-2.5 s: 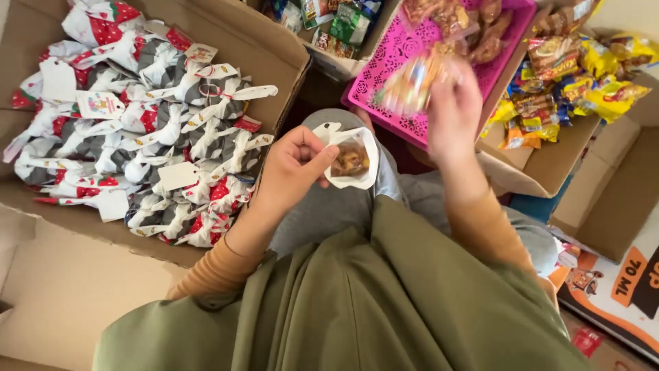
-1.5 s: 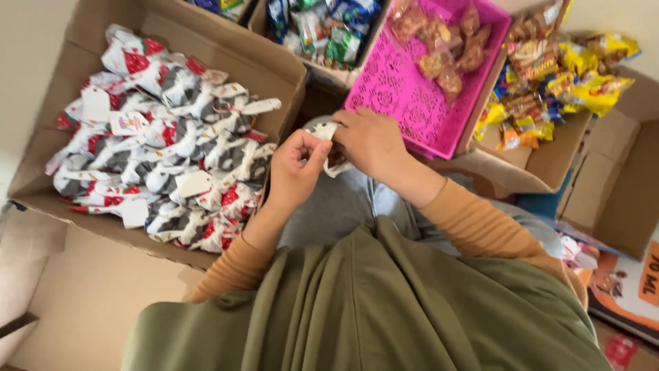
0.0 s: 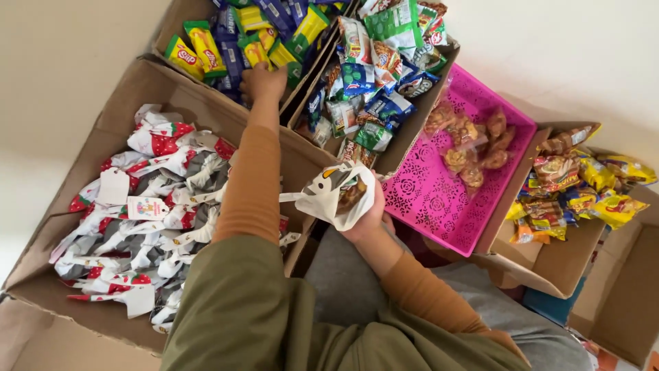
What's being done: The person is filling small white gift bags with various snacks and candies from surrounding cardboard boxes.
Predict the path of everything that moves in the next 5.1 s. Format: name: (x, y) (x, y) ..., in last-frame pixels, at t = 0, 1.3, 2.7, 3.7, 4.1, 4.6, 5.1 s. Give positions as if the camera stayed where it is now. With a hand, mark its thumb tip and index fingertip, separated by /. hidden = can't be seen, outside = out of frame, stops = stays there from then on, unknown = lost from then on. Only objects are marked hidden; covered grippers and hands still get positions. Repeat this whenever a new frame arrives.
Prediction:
penguin-print gift bag: (338, 196) (425, 352) (404, 346) outside outside outside outside
yellow and green snack packet: (254, 54) outside (394, 344) outside outside outside outside
left hand: (286, 66)/(269, 66) outside (365, 339)/(356, 324) outside outside outside outside
right hand: (373, 172)/(348, 163) (466, 325)/(443, 315) outside/(431, 334) outside outside outside outside

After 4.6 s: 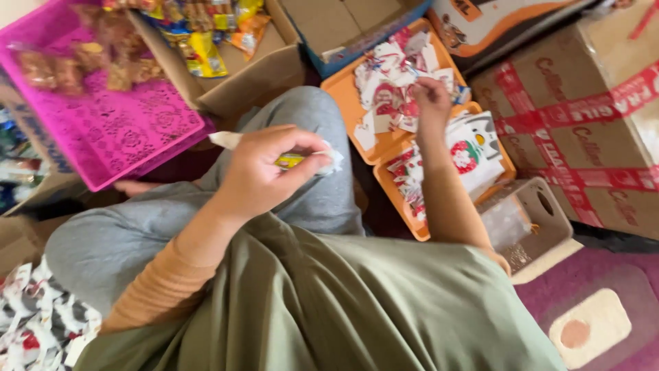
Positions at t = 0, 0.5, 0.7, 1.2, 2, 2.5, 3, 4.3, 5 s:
penguin-print gift bag: (301, 159) (308, 171) (294, 185) (294, 193) (333, 174) (325, 191) (315, 201) (316, 185) (46, 312)
yellow and green snack packet: (290, 161) (290, 172) (289, 180) hidden hidden hidden hidden hidden hidden
paper gift tag with red string: (414, 74) (372, 127) (338, 170) (339, 165) (358, 172) hidden hidden hidden hidden
left hand: (328, 158)/(325, 156) (323, 165)/(321, 157) (329, 174)/(322, 170) (291, 190)/(295, 179) (306, 175)/(316, 177) (324, 168)/(307, 174) (315, 179)/(310, 173) (321, 206)/(291, 155) (70, 297)/(4, 330)
right hand: (412, 89)/(417, 79) (387, 132)/(385, 105) (338, 181)/(336, 135) (355, 167)/(333, 141) (365, 176)/(363, 158) (342, 181)/(354, 181) (338, 193)/(336, 166) (360, 167)/(346, 145) (325, 175)/(322, 153)

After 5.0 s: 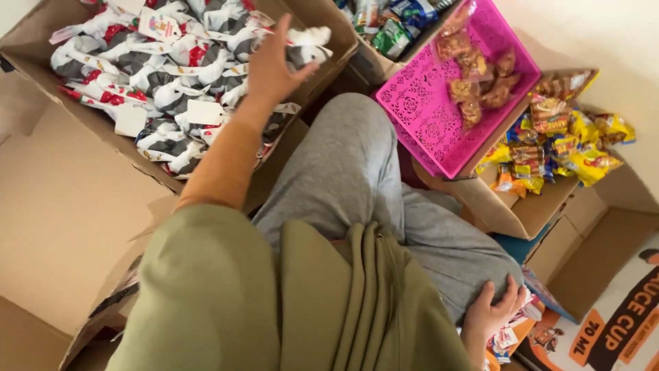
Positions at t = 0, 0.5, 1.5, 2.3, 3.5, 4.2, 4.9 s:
penguin-print gift bag: (302, 49) (300, 71) (304, 71) (291, 70) hidden hidden hidden
left hand: (314, 65)/(285, 17) (305, 85)/(292, 53) (299, 80)/(305, 71) (276, 98)/(290, 58) (400, 121)/(379, 97) (435, 162)/(429, 151) (484, 217)/(481, 213)
right hand: (491, 286)/(509, 278) (495, 278)/(513, 270) (498, 277)/(515, 268) (508, 270)/(526, 262) outside outside outside

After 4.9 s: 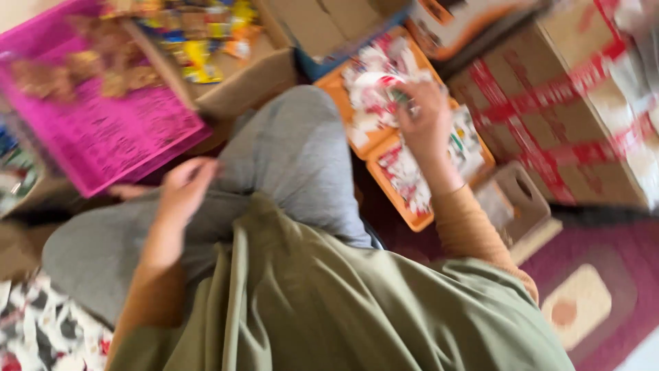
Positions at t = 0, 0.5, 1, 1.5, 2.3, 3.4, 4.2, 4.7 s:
strawberry-print gift bag: (386, 91) (222, 208) (180, 216) (166, 215) (190, 225) (183, 217) (204, 243) (187, 229)
left hand: (213, 165)/(215, 163) (120, 188)/(198, 186) (201, 202)/(192, 205) (171, 219)/(153, 220) (160, 218)/(163, 219) (178, 246)/(172, 242) (191, 236)/(162, 234) (149, 230)/(168, 244)
right hand: (397, 105)/(394, 87) (266, 198)/(270, 203) (239, 189)/(218, 184) (205, 180)/(204, 181) (201, 190)/(184, 182) (197, 192)/(176, 168) (205, 219)/(201, 206) (215, 200)/(206, 182)

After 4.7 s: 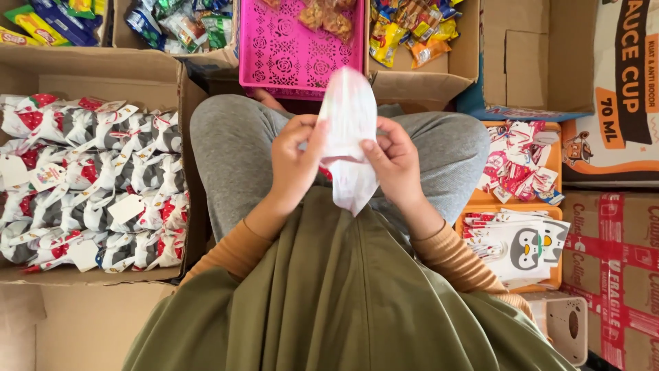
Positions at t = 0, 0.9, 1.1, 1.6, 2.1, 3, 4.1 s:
strawberry-print gift bag: (347, 149) (329, 124) (333, 118) (341, 119) (300, 114) (255, 64) (246, 108)
clear packet of brown snacks: (339, 27) (339, 27) (339, 27) (339, 27) (339, 27) (324, 27) (228, 87)
left hand: (326, 128)/(324, 149) (317, 124)/(310, 130) (332, 133)/(325, 142) (317, 126)/(309, 137) (302, 136)/(295, 141) (244, 59)/(243, 54) (234, 80)/(228, 82)
right hand: (369, 142)/(372, 123) (349, 135)/(344, 130) (346, 129)/(359, 115) (366, 126)/(377, 107) (321, 140)/(309, 106) (331, 55)/(340, 27) (262, 108)/(257, 75)

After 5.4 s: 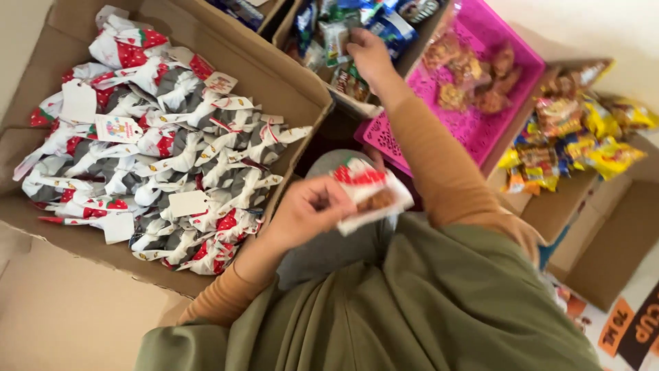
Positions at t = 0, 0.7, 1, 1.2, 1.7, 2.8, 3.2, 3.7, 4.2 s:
strawberry-print gift bag: (368, 193) (372, 200) (370, 218) (374, 223) (365, 213) (378, 210) (376, 137) (354, 102) (353, 106)
clear packet of brown snacks: (377, 200) (370, 207) hidden hidden hidden (378, 222) (369, 144) (344, 103) (344, 107)
white and green snack packet: (336, 43) (422, 127) (381, 210) (382, 217) (382, 204) hidden hidden hidden hidden
left hand: (348, 212)/(343, 211) (349, 189)/(346, 190) (352, 197)/(355, 197) (355, 201)/(355, 202) (349, 197)/(353, 196) (349, 190)/(351, 194) (306, 103)/(319, 104) outside unknown
right hand: (350, 47)/(348, 31) (414, 142)/(428, 116) (391, 215)/(395, 201) (395, 225)/(395, 212) (395, 213)/(396, 200) (378, 194)/(370, 154) (406, 116)/(375, 96) (380, 86)/(348, 69) (390, 100)/(352, 77)

